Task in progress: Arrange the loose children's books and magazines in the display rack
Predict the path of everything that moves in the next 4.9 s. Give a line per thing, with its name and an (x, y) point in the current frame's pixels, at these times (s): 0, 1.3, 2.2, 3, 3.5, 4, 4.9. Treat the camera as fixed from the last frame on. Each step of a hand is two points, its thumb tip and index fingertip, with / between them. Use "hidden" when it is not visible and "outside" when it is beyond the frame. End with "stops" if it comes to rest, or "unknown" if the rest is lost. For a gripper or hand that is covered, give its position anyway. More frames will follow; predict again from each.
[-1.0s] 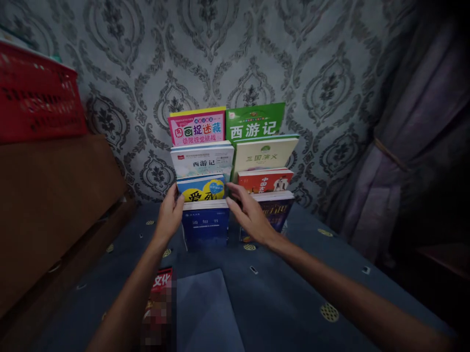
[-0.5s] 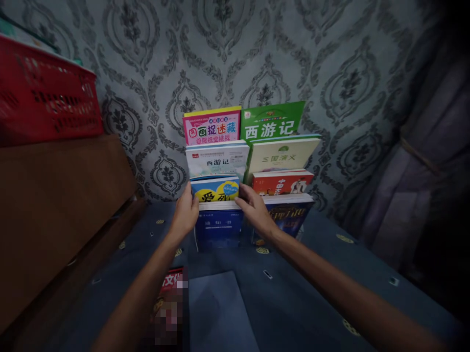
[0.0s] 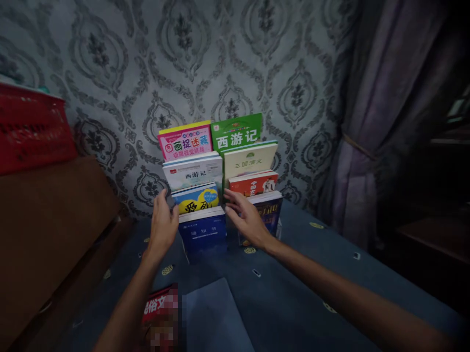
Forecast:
red folk culture book with mask cover: (160, 325) (160, 325) (160, 325) (160, 325) (160, 325) outside (255, 301)
left hand: (177, 204)/(172, 187) (191, 197)/(192, 187) (189, 167)/(186, 160) (230, 149)/(233, 148) (141, 299)/(139, 289) (134, 306)/(133, 301) (212, 241)/(213, 231)
right hand: (227, 206)/(221, 189) (214, 200)/(214, 181) (231, 162)/(225, 150) (272, 141)/(269, 146) (205, 328)/(194, 309) outside/(172, 312) (258, 249)/(243, 246)

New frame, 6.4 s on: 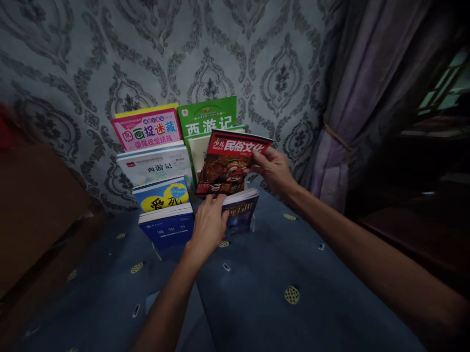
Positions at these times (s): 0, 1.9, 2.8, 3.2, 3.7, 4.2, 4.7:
red folk culture book with mask cover: (229, 165) hidden (251, 108) (236, 115) (227, 159) (224, 166) (220, 166)
left hand: (224, 210)/(228, 198) (215, 196)/(199, 176) (213, 201)/(203, 183) (212, 200)/(204, 183) (201, 192)/(195, 168) (203, 161)/(212, 163) (197, 167)/(208, 168)

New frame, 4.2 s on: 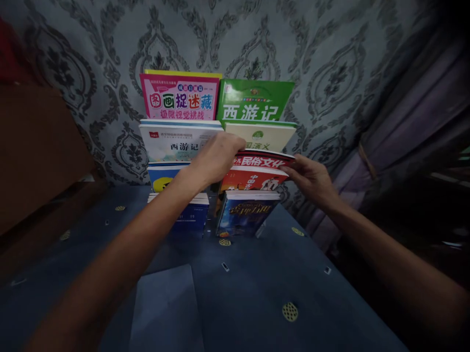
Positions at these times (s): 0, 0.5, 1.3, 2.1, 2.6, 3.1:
red folk culture book with mask cover: (261, 162) (256, 161) (256, 162) (253, 160) (258, 165) (269, 178)
left hand: (237, 150)/(246, 155) (226, 155)/(238, 159) (230, 159)/(238, 163) (231, 147)/(238, 147) unknown
right hand: (276, 168)/(284, 172) (282, 171)/(275, 156) (282, 161)/(278, 163) (278, 152)/(282, 146) (239, 234)/(235, 229) (247, 240)/(242, 219)

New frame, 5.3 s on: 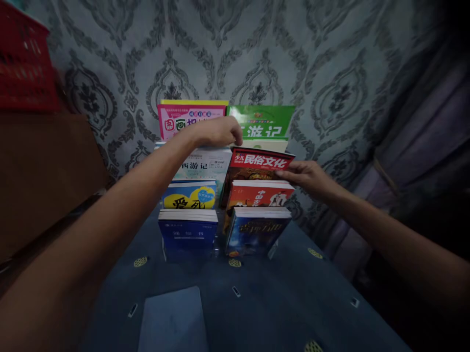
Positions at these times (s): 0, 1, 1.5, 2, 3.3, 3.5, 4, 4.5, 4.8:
plain gray-blue notebook: (173, 325) (173, 325) (173, 325) (173, 325) outside outside (222, 329) (234, 299) (232, 298)
left hand: (229, 141)/(240, 146) (231, 116)/(229, 111) (232, 111)/(238, 93) (142, 307)/(148, 287) (179, 299)/(180, 277) (179, 237)/(184, 222) (234, 153)/(235, 151) (248, 140)/(246, 139) (248, 140)/(244, 140)
right hand: (273, 173)/(270, 173) (294, 126)/(290, 135) (274, 132)/(277, 140) (275, 223)/(269, 220) (222, 328)/(209, 318) (228, 312)/(216, 302) unknown

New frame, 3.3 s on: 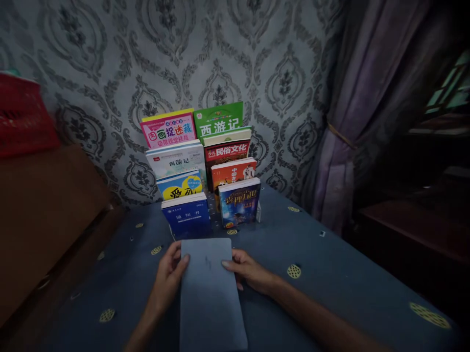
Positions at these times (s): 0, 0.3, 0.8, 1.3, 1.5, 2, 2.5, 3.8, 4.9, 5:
plain gray-blue notebook: (209, 291) (214, 284) (219, 263) (224, 245) (223, 246) (223, 249) (223, 256) (271, 194) (233, 105) (229, 121)
left hand: (189, 251)/(188, 244) (180, 214)/(182, 204) (202, 145)/(203, 144) (216, 134)/(215, 134) (216, 134)/(214, 134) (229, 140)/(222, 141) (224, 128)/(225, 128) unknown
right hand: (222, 263)/(216, 266) (225, 254)/(219, 256) unknown

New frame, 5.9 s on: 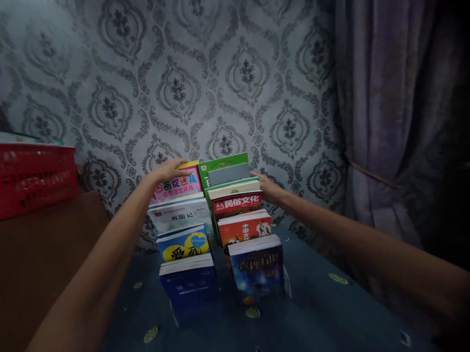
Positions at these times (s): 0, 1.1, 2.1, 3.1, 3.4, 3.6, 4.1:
pink picture puzzle book: (176, 185) (176, 185) (175, 184) (150, 199) (152, 198) stops
left hand: (192, 172)/(188, 170) (197, 171)/(202, 165) (157, 191)/(153, 176) (149, 202)/(153, 192) (153, 205)/(158, 192) (154, 208)/(158, 193) (156, 209)/(156, 198)
right hand: (240, 187)/(238, 178) (242, 164)/(241, 163) (234, 157)/(235, 160) (174, 192)/(176, 190) (173, 190)/(178, 186) (174, 189)/(178, 185) (179, 183)/(183, 179)

